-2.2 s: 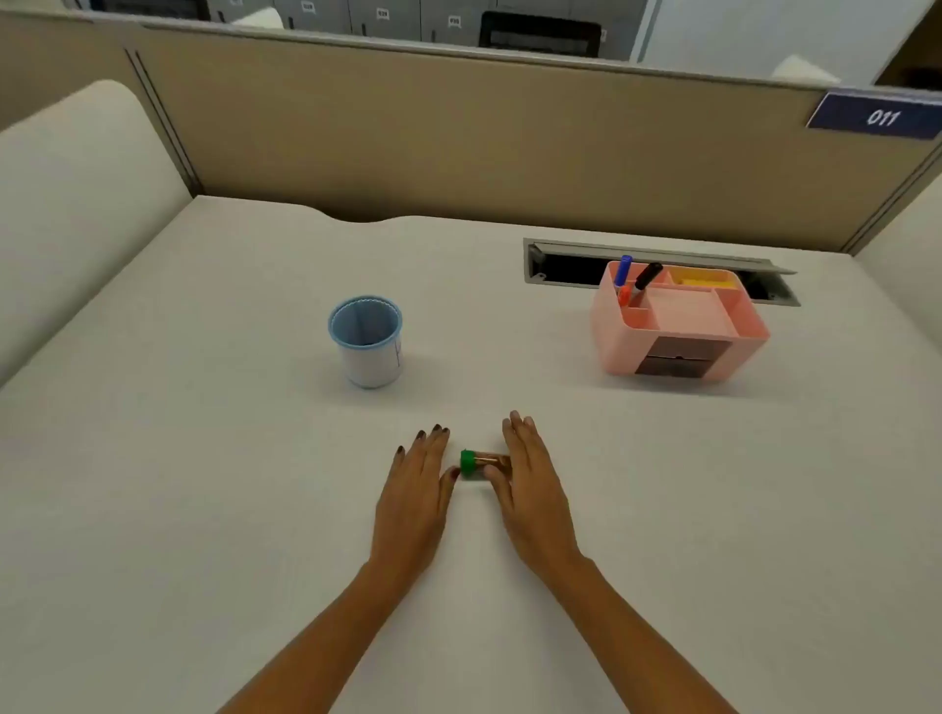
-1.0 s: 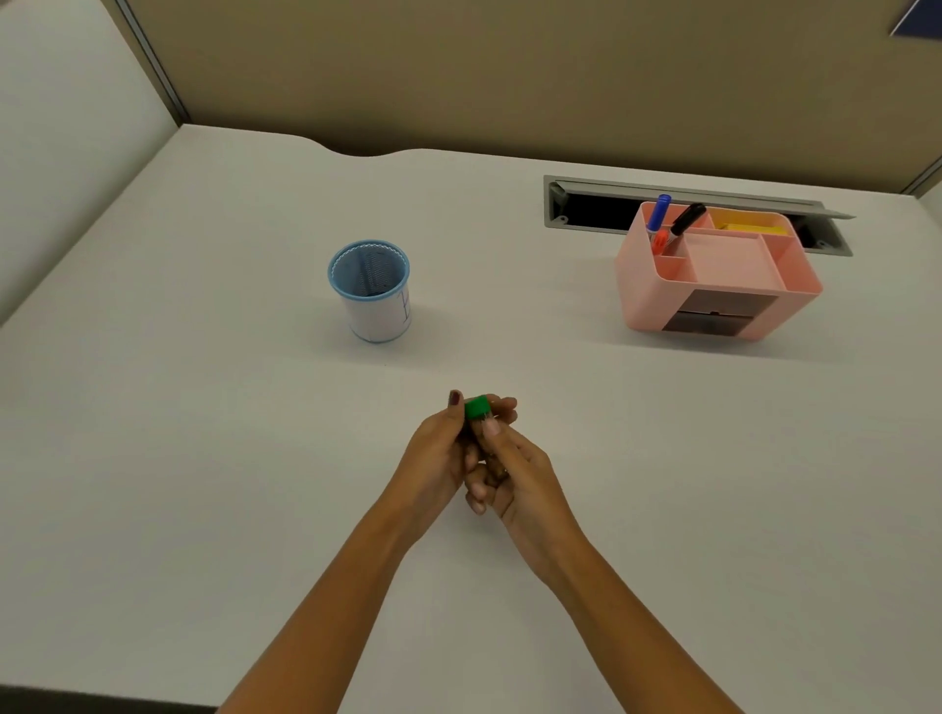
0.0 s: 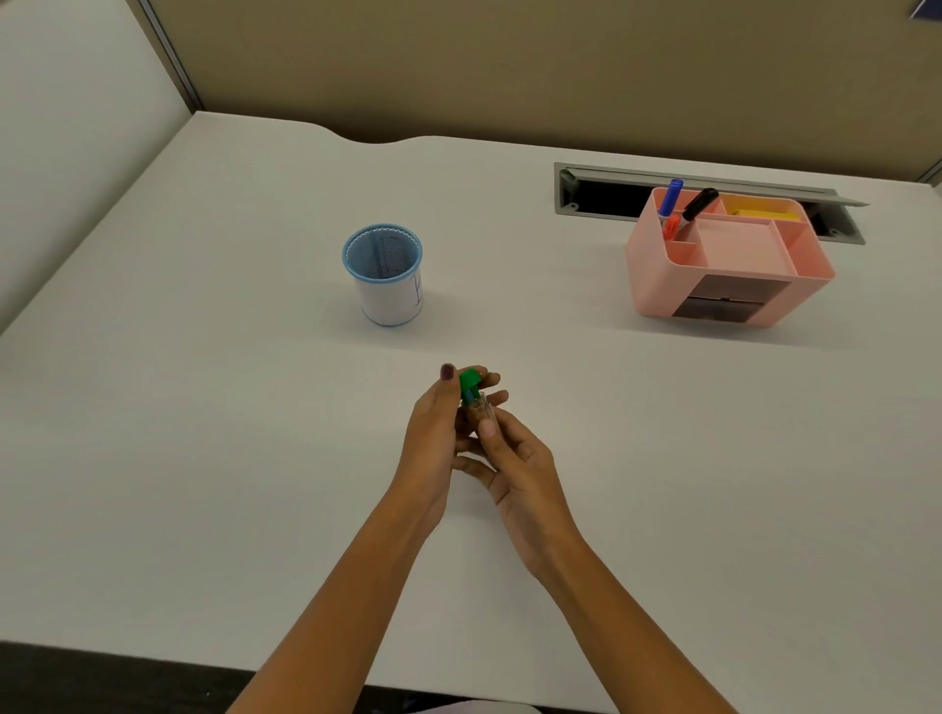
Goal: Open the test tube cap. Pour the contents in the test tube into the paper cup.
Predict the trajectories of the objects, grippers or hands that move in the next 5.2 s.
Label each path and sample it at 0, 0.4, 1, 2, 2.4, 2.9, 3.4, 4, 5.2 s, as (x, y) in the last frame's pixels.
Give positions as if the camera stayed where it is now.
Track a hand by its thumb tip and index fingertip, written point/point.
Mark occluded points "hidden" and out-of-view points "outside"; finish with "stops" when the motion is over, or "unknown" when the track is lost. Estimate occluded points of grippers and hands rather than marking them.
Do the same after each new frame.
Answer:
clear test tube: (480, 418) (490, 435) (530, 428) (546, 389) (513, 331) (467, 279) (426, 223) (406, 230) (415, 226)
green test tube cap: (469, 384) (454, 386) (475, 444) stops
left hand: (448, 366)/(492, 375) (433, 379)/(476, 375) (467, 444)/(480, 434) (429, 374)/(389, 346) (421, 301)/(352, 275) (424, 288)/(365, 262) stops
right hand: (484, 418)/(463, 399) (494, 429)/(477, 413) (541, 425)/(520, 412) (553, 388)/(542, 375) (520, 341)/(511, 319) (486, 288)/(484, 278) (443, 222)/(459, 219) (419, 221)/(432, 204) (420, 223)/(450, 187)

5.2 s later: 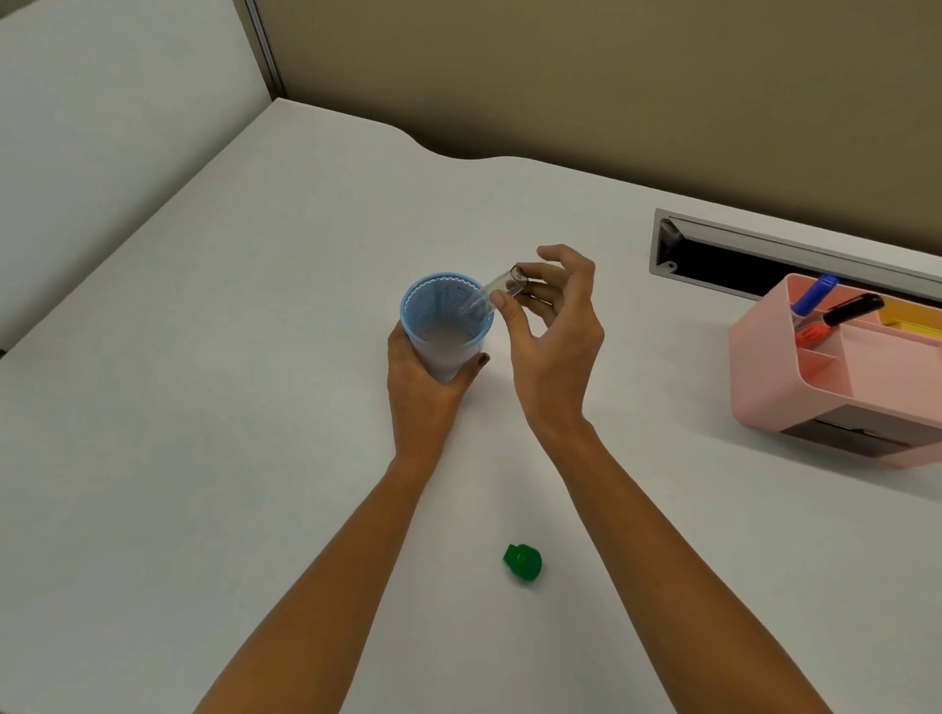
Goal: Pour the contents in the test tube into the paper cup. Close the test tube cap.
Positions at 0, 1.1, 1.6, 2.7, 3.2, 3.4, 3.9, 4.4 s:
clear test tube: (493, 293) (581, 451) (570, 517) (525, 541) (515, 557) (517, 565) (516, 571) (523, 520)
green test tube cap: (523, 561) (523, 561) (481, 513) (492, 492) (502, 501) (512, 506) (520, 514) (504, 471)
left hand: (483, 354)/(420, 312) (530, 582)/(539, 530) (486, 526)/(489, 492) (485, 515)/(501, 478) (488, 509)/(510, 479) (498, 511)/(520, 486) (505, 512)/(529, 500) (492, 482)/(505, 459)
right hand: (499, 289)/(544, 253) (595, 459)/(636, 448) (587, 523)/(626, 516) (551, 553)/(550, 552) (483, 623)/(524, 507) (482, 632)/(516, 485) (479, 628)/(513, 506) (501, 567)/(537, 476)

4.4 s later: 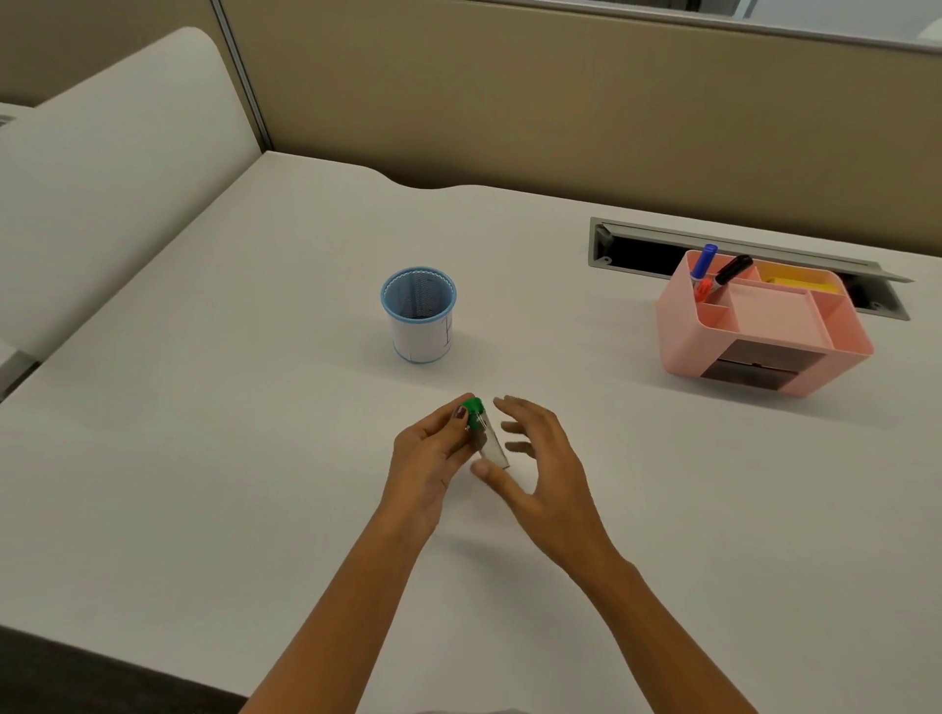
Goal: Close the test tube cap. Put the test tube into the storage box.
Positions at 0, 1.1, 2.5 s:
clear test tube: (490, 442) (757, 359) (815, 315)
green test tube cap: (473, 408) (750, 323) (804, 290)
left hand: (463, 413)/(472, 396) (575, 416)/(548, 367) (574, 418)/(550, 370)
right hand: (471, 461)/(495, 397) (759, 374)/(784, 361) (817, 319)/(849, 316)

